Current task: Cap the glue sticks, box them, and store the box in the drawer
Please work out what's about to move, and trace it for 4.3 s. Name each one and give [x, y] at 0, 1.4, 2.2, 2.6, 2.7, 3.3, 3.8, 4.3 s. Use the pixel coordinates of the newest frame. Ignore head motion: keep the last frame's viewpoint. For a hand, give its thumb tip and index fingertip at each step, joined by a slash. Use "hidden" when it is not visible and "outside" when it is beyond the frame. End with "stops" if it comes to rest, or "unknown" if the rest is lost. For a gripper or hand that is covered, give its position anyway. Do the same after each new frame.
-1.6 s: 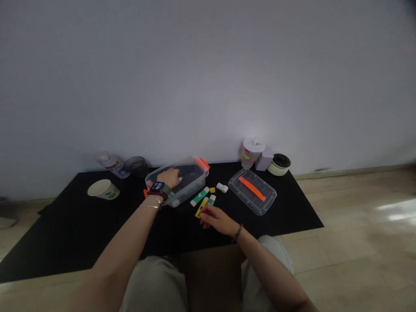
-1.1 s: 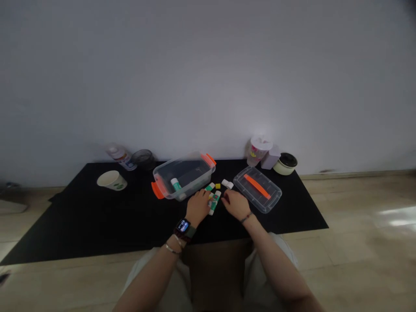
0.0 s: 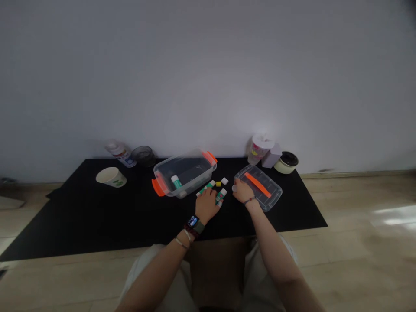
green glue stick: [220, 197] [214, 190] [218, 191] [213, 202] [214, 202] [214, 203] [224, 192] [223, 203]
white glue stick cap: [234, 187] [225, 182] [212, 184] [208, 199] [208, 199] [214, 192] [220, 185] [217, 192]
left hand: [220, 200]/[216, 196] [214, 184]/[217, 184] [207, 183]/[209, 179] [213, 185]/[220, 189] [214, 185]/[221, 190] [217, 187]/[223, 191] [220, 188]/[218, 182] [216, 191]/[221, 185]
right hand: [235, 193]/[234, 185] [223, 189]/[222, 183] [213, 199]/[213, 190] [212, 206]/[214, 201] [212, 206]/[214, 200] [211, 208]/[213, 203] [219, 196]/[220, 195] [211, 211]/[217, 210]

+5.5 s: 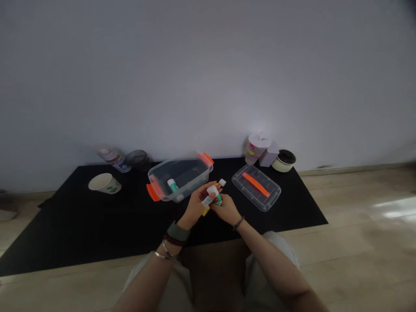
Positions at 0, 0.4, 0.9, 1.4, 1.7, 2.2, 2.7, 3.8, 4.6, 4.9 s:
green glue stick: [217, 198] [217, 210] [217, 200] [216, 205] [185, 162] [181, 183] stops
white glue stick cap: [213, 191] [211, 198] [212, 192] [209, 187] [175, 152] hidden hidden [177, 179] stops
left hand: [216, 192]/[217, 184] [211, 199]/[217, 192] [214, 193]/[218, 188] [213, 190]/[212, 179] [181, 152]/[176, 148] [185, 179]/[181, 176] [186, 173]/[184, 170] [207, 195]/[209, 190] [211, 197]/[211, 192] [218, 192]/[215, 191]
right hand: [208, 205]/[213, 208] [207, 221]/[214, 217] [208, 210]/[214, 211] [208, 203]/[208, 204] [212, 193]/[210, 198] [210, 198]/[211, 202] [213, 195]/[213, 199] [226, 188]/[223, 182] [224, 191]/[224, 185] [222, 177]/[228, 176]

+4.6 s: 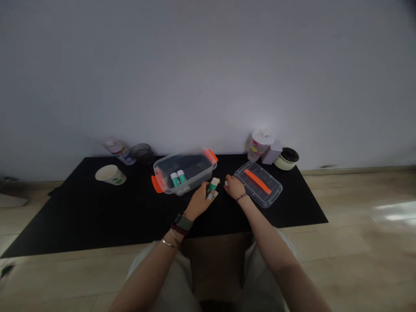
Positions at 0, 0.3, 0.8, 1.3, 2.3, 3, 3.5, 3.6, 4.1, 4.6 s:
green glue stick: [212, 188] [215, 188] [215, 188] [217, 196] [211, 200] [211, 202] [217, 193] [220, 191] [220, 199] [218, 192]
white glue stick cap: [226, 183] [227, 173] [226, 180] [224, 184] [203, 197] [208, 191] [212, 187] stops
left hand: [213, 192]/[213, 187] [220, 187]/[217, 186] [220, 187]/[217, 188] [221, 189]/[222, 192] [202, 176]/[210, 176] [221, 187]/[226, 189] [210, 179]/[214, 179] [216, 183]/[216, 180] [215, 186]/[220, 180] [218, 185]/[217, 178]
right hand: [226, 186]/[226, 180] [224, 173]/[231, 172] [223, 186]/[222, 178] [221, 186]/[223, 181] [203, 210]/[209, 202] [207, 208]/[211, 202] [210, 197]/[212, 199] [212, 195]/[214, 198] [207, 202]/[215, 205] [213, 195]/[216, 194]

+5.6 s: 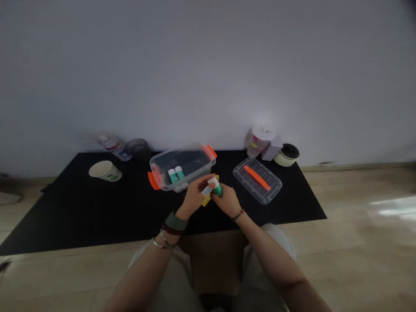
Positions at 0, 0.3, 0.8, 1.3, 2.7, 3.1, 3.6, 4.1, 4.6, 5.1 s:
green glue stick: [218, 189] [218, 194] [202, 165] [186, 169] [185, 172] stops
yellow glue stick: [206, 200] [206, 200] [206, 200] [206, 200] [210, 196] [212, 193] [213, 186] [212, 191] [214, 192] [217, 193]
white glue stick cap: [213, 182] [213, 184] [192, 154] [184, 158] [182, 166] stops
yellow glue stick cap: [216, 177] [216, 177] [216, 177] [216, 177] [216, 177] [217, 178] [219, 174] [216, 180] [219, 186] [219, 188]
left hand: [216, 184]/[216, 176] [214, 184]/[216, 178] [192, 155]/[191, 147] [187, 157]/[184, 158] [213, 195]/[208, 192] [213, 196]/[210, 193] [217, 188]/[214, 186] [218, 184]/[219, 187] [222, 189]/[219, 196] [221, 193]/[221, 194]
right hand: [212, 193]/[214, 194] [207, 199]/[214, 203] [209, 188]/[214, 180] [208, 195]/[209, 191] [218, 188]/[217, 184] [219, 181]/[215, 178] [220, 170]/[218, 173] [217, 179]/[217, 176] [220, 178]/[222, 181] [219, 179]/[220, 184]

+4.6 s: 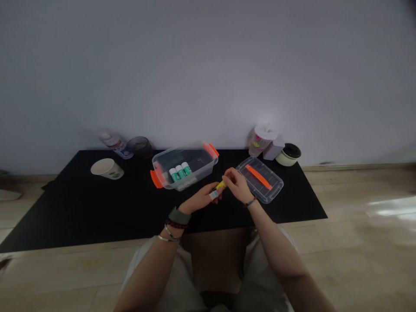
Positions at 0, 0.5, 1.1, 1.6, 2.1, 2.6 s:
yellow glue stick: [217, 191] [220, 191] [223, 187] [224, 190] [226, 196] [223, 197]
yellow glue stick cap: [222, 185] [222, 187] [228, 179] [225, 186] [227, 191] hidden
left hand: [225, 188]/[222, 195] [224, 192]/[224, 193] [227, 189]/[227, 193] [224, 192]/[223, 191] [230, 194]/[227, 202] [229, 196]/[228, 201]

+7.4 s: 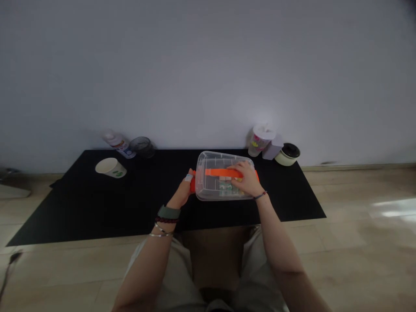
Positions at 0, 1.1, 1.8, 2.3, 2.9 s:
clear plastic box with orange latches: [224, 184] [225, 182] [223, 177] stops
left hand: [193, 168]/[202, 177] [202, 175]/[202, 177] [200, 175]/[191, 164] [200, 175]/[192, 162] [201, 175]/[197, 160]
right hand: [231, 179]/[226, 170] [231, 170]/[233, 160] [243, 168]/[249, 161] stops

